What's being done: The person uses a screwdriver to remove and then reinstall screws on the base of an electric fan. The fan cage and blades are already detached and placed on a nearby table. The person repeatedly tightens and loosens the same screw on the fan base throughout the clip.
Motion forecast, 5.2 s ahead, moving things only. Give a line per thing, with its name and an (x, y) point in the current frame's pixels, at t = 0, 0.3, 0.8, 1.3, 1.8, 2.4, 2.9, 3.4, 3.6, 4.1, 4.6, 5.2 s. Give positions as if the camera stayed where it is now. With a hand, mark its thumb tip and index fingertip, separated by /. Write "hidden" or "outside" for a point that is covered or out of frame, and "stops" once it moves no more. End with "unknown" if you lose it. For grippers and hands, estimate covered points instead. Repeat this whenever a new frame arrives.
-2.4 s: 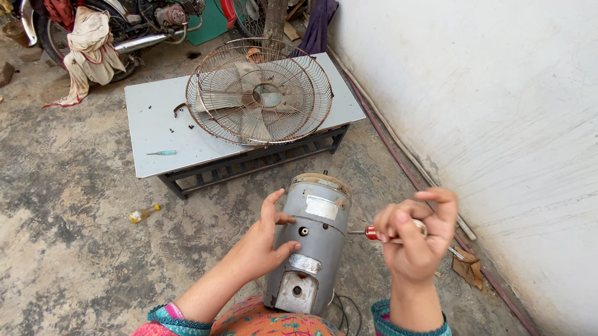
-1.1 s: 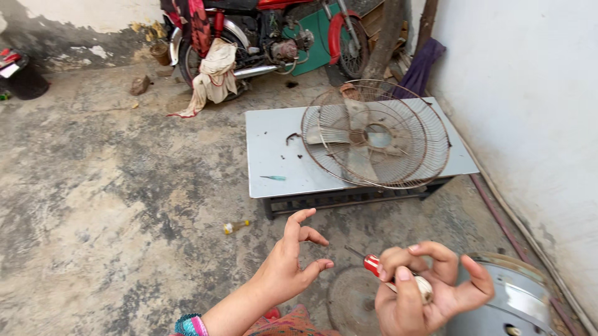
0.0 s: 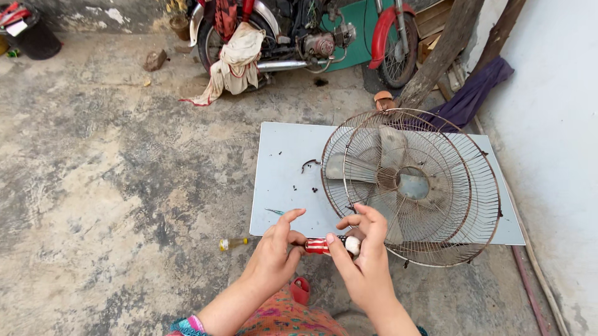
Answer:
screwdriver with stars-and-stripes handle: (323, 245) (326, 211) (326, 149) (321, 142) (328, 163) (346, 165) (377, 184) (400, 205) (408, 229) outside outside outside
small dark screw: (280, 153) (280, 153) (280, 153) (280, 153) (285, 152) (301, 154) (304, 148) (304, 172) (303, 189) (261, 301) outside outside
left hand: (296, 249)/(300, 212) (299, 214)/(307, 180) (280, 156)/(273, 133) (277, 157)/(275, 142) (284, 156)/(281, 142) (299, 157)/(291, 144) (300, 153)/(290, 136) (297, 177)/(279, 144) (294, 196)/(276, 156) (250, 298)/(247, 257) outside outside
right hand: (332, 239)/(357, 206) (332, 209)/(357, 183) (325, 152)/(349, 138) (321, 149)/(342, 139) (329, 168)/(349, 162) (345, 171)/(369, 167) (375, 195)/(411, 192) (402, 222)/(455, 222) (408, 250)/(474, 258) outside outside outside

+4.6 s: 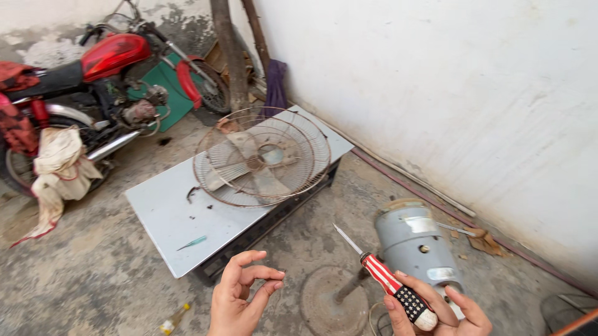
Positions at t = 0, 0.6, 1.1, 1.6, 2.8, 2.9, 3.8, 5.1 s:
screwdriver with stars-and-stripes handle: (384, 276) (499, 275) (520, 289) (509, 287) (493, 262) (489, 256) (469, 242) (469, 241)
small dark screw: (284, 275) (411, 264) (410, 254) (407, 252) (409, 259) stops
left hand: (274, 283)/(263, 254) (409, 270)/(392, 237) (403, 257)/(394, 232) (400, 251)/(402, 230) (401, 262)/(383, 230) (402, 263)/(383, 232) (405, 261)/(389, 232) (406, 262)/(390, 232)
right hand: (389, 301)/(425, 288) (506, 303)/(516, 291) (525, 317)/(533, 309) (516, 315)/(524, 306) (499, 264)/(537, 237) (494, 255)/(529, 226) (461, 233)/(488, 202) (463, 227)/(495, 199)

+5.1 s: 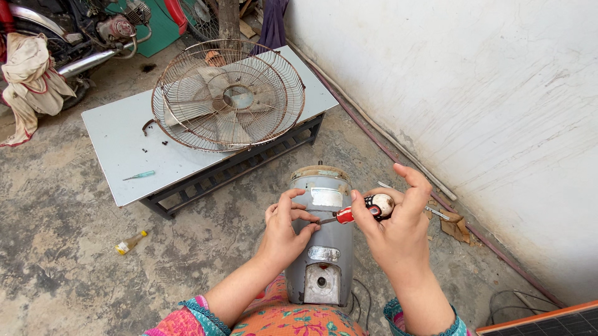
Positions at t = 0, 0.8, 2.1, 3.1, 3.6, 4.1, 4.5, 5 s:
screwdriver with stars-and-stripes handle: (356, 213) (353, 213) (354, 212) (339, 214) (327, 218) (332, 214) (329, 213) hidden
right hand: (356, 196)/(400, 170) (354, 195)/(397, 168) (356, 194)/(397, 167) (339, 223)/(331, 191) (318, 229)/(307, 184) (324, 231)/(312, 193) (323, 227)/(314, 186) (320, 232)/(291, 202)

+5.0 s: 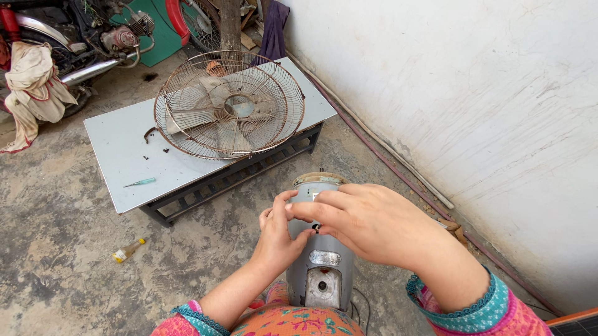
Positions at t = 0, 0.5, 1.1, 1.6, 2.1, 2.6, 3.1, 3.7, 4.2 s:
right hand: (322, 237)/(294, 207) (319, 231)/(309, 190) (324, 230)/(313, 192) (315, 222)/(313, 188) (322, 226)/(316, 187) (320, 228)/(315, 196) (325, 225)/(317, 192) (331, 226)/(314, 193) (329, 207)/(314, 179)

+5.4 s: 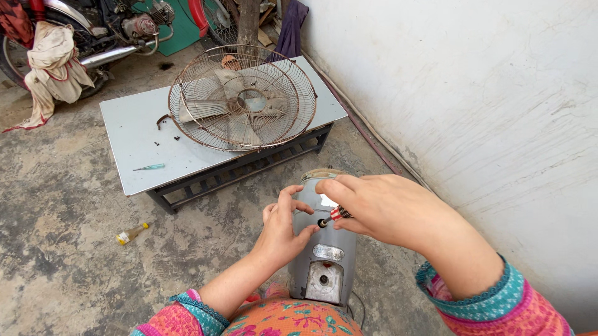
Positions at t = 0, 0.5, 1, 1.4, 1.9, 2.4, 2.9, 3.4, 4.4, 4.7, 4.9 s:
right hand: (338, 225)/(322, 190) (333, 221)/(312, 176) (332, 217)/(316, 171) (320, 222)/(331, 186) (328, 230)/(310, 180) (320, 223)/(305, 171) (337, 232)/(318, 187) (335, 232)/(316, 194) (321, 240)/(309, 190) (328, 200)/(347, 176) (328, 216)/(340, 179)

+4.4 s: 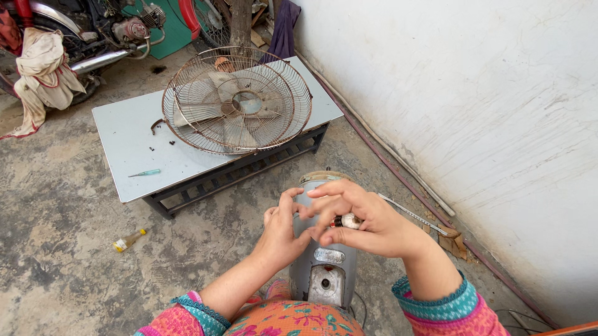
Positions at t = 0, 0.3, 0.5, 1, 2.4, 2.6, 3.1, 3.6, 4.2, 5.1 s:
screwdriver with stars-and-stripes handle: (343, 221) (343, 215) (339, 210) (342, 217) (343, 209) (335, 210) (335, 228) (339, 209) (332, 225) (346, 210)
right hand: (324, 240)/(310, 191) (328, 200)/(347, 176) (329, 216)/(341, 179) (325, 223)/(307, 184) (321, 209)/(321, 168) (337, 217)/(333, 177) (316, 238)/(343, 194) (340, 215)/(329, 173) (309, 239)/(320, 195) (342, 220)/(337, 176)

